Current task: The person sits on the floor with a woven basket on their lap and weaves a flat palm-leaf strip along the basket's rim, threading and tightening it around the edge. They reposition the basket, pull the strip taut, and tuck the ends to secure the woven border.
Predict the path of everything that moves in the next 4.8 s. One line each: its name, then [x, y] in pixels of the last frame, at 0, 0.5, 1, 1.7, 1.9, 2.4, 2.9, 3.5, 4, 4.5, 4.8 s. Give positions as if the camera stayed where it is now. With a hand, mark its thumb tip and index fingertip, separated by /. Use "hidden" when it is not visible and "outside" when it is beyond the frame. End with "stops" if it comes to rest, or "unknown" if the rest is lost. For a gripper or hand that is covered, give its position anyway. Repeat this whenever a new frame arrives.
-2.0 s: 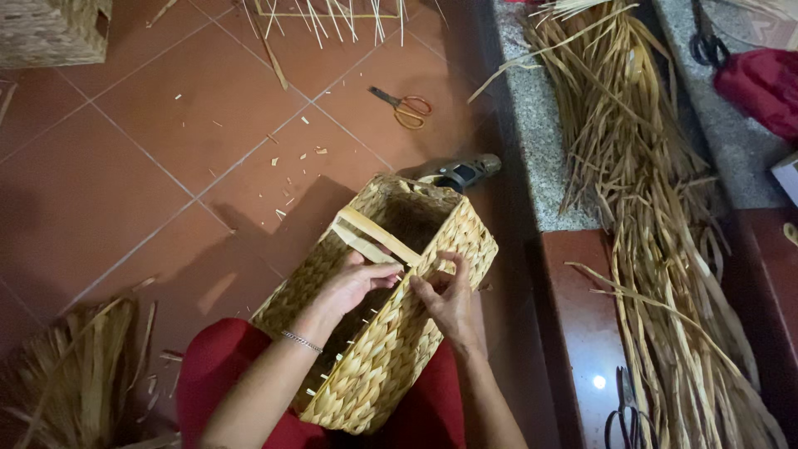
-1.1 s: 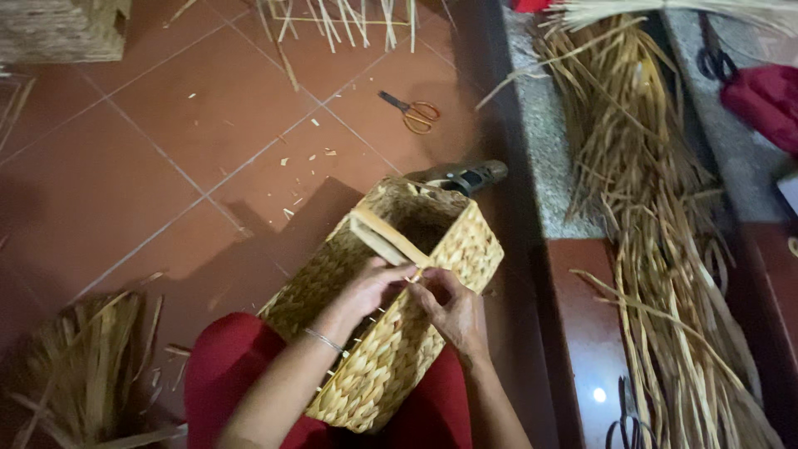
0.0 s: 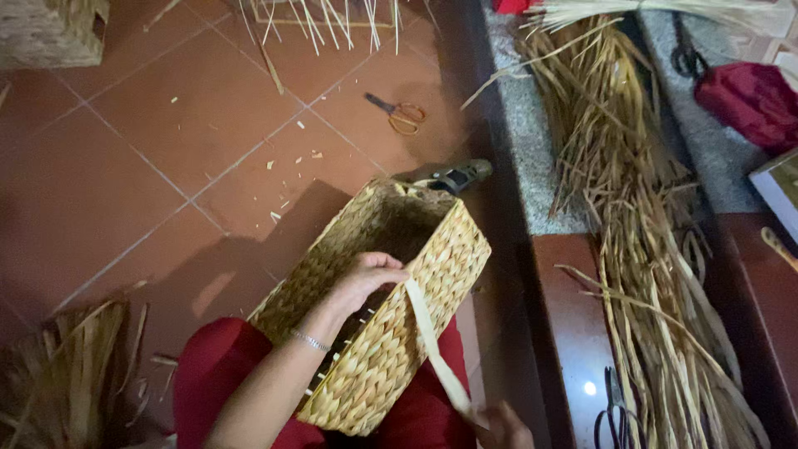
flat palm-leaf strip: [434, 354] [418, 318] [418, 375] [343, 238] [342, 254] [342, 240] [343, 242] [348, 245] [358, 241] [366, 249] [438, 325]
left hand: [409, 276]/[406, 270] [398, 280]/[395, 283] [399, 288]/[398, 286] [391, 263]/[402, 275] [381, 259]/[385, 261] [345, 248]/[329, 216] [335, 241]/[352, 255] [384, 281]/[379, 267] [392, 282]/[392, 272] [393, 270]/[399, 276] [399, 281]/[401, 275]
right hand: [476, 394]/[480, 385] [416, 325]/[424, 339] [413, 337]/[420, 359] [416, 280]/[417, 260] [410, 271]/[409, 254] [404, 297]/[413, 249] [401, 292]/[412, 251] [403, 295]/[416, 250] [403, 291]/[408, 283] [418, 307]/[424, 307] [495, 380]/[499, 376]

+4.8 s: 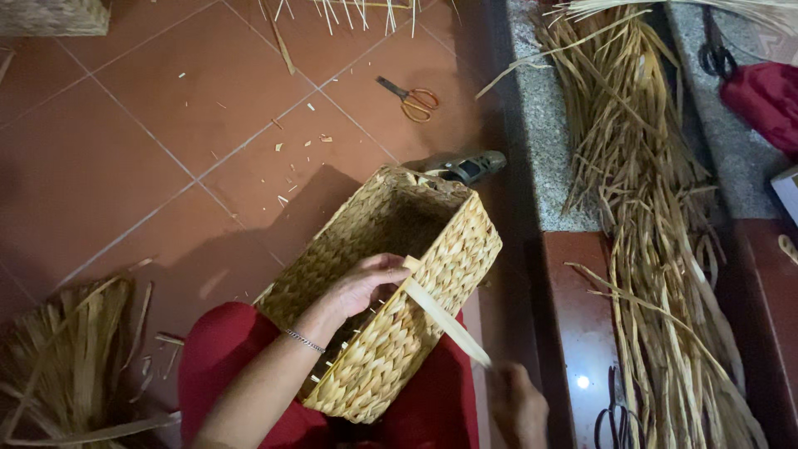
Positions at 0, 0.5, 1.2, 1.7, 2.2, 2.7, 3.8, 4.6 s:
flat palm-leaf strip: [441, 317] [437, 293] [416, 306] [413, 326] [401, 362] [337, 236] [360, 254] [368, 253]
left hand: [405, 272]/[407, 265] [402, 278]/[404, 266] [398, 284]/[396, 281] [404, 291]/[396, 296] [405, 287]/[398, 281] [355, 241]/[357, 235] [379, 288]/[377, 283] [385, 287]/[388, 278]
right hand: [495, 374]/[500, 370] [454, 359]/[475, 328] [416, 308]/[421, 321] [412, 335]/[419, 353] [418, 342]/[418, 353] [410, 288]/[412, 258] [395, 303]/[415, 255] [400, 303]/[408, 297]

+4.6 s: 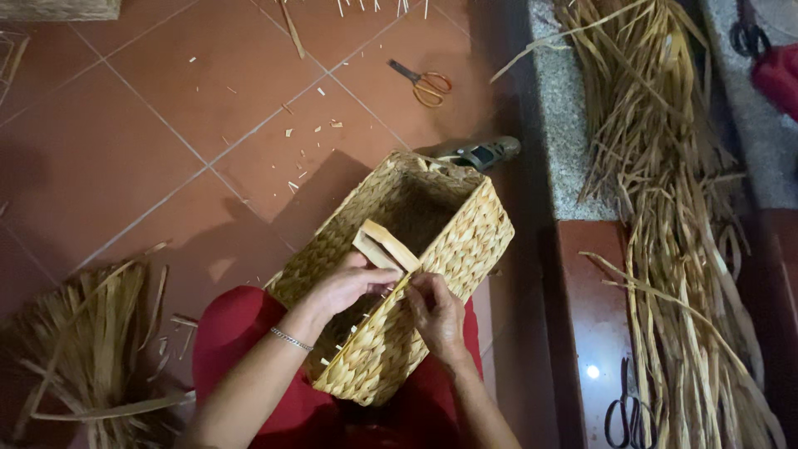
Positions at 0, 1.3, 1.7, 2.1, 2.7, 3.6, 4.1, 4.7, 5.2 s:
flat palm-leaf strip: [378, 241] [439, 320] [411, 300] [416, 356] [424, 363] [356, 243] [374, 256] [381, 256] [385, 262]
left hand: [395, 275]/[398, 265] [407, 285]/[403, 272] [397, 287]/[400, 270] [397, 295]/[396, 289] [398, 303]/[408, 276] [355, 247]/[349, 216] [358, 243]/[373, 256] [398, 284]/[400, 269] [393, 281]/[398, 269]
right hand: [410, 291]/[418, 285] [452, 351]/[501, 310] [411, 312]/[425, 309] [413, 330]/[419, 345] [419, 319]/[416, 342] [409, 292]/[416, 254] [407, 288]/[417, 255] [409, 291]/[423, 252] [411, 305]/[415, 291]

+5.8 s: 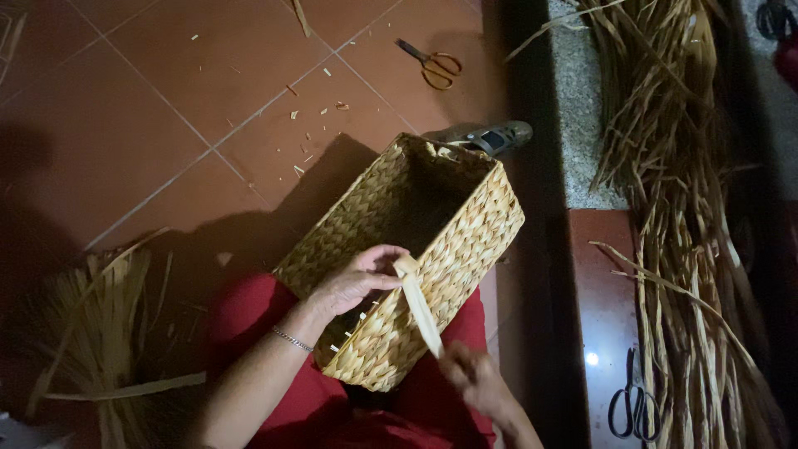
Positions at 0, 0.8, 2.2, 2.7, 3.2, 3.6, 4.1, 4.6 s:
flat palm-leaf strip: [420, 309] [411, 320] [363, 251] [378, 253] [385, 254] [394, 251] [390, 255] [411, 298]
left hand: [399, 282]/[406, 256] [396, 292]/[392, 290] [362, 243]/[300, 197] [352, 244]/[345, 235] [393, 270]/[395, 263] [401, 278]/[398, 260] [396, 278]/[403, 267] [402, 291]/[404, 272]
right hand: [447, 367]/[447, 369] [408, 325]/[410, 340] [408, 292]/[420, 252] [409, 286]/[418, 252] [410, 288]/[420, 253] [409, 289]/[425, 249] [407, 297]/[411, 291] [428, 330]/[427, 336]

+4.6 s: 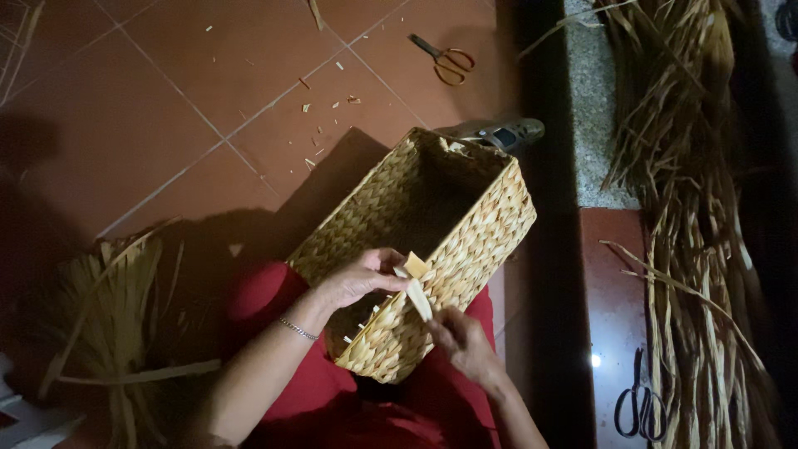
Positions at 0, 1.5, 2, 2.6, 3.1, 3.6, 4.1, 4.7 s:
flat palm-leaf strip: [418, 293] [416, 315] [401, 335] [369, 249] [380, 271] [388, 264] [395, 263] [397, 268]
left hand: [408, 286]/[411, 267] [400, 274]/[407, 280] [411, 289]/[407, 281] [372, 244]/[346, 216] [357, 283]/[345, 258] [390, 276]/[394, 267] [404, 285]/[406, 273] [401, 285]/[402, 277]
right hand: [434, 325]/[433, 332] [417, 335]/[421, 346] [401, 320]/[404, 343] [413, 272]/[419, 260] [409, 292]/[420, 246] [412, 292]/[421, 251] [414, 293]/[422, 250] [417, 297]/[413, 298]

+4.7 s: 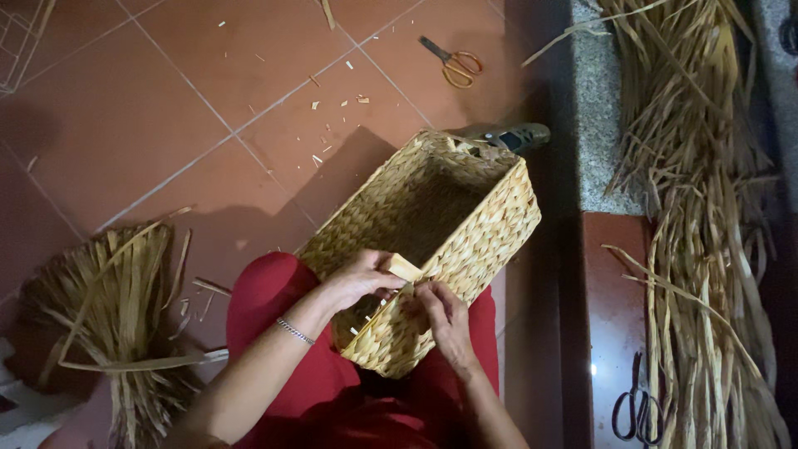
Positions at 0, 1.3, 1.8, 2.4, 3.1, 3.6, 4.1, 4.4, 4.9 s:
flat palm-leaf strip: [400, 266] [409, 313] [415, 314] [380, 270] [391, 278] [391, 275] [394, 278] stops
left hand: [403, 283]/[405, 275] [391, 309]/[396, 285] [403, 291]/[403, 267] [386, 271]/[386, 257] [353, 283]/[375, 272] [382, 281]/[388, 269] [393, 292]/[392, 278] [396, 293]/[393, 283] [397, 293]/[398, 282]
right hand: [419, 295]/[415, 297] [408, 328]/[402, 350] [414, 331]/[418, 346] [422, 287]/[425, 260] [405, 305]/[422, 254] [406, 306]/[422, 260] [407, 305]/[423, 260] [409, 307]/[425, 256] [407, 314]/[412, 306]

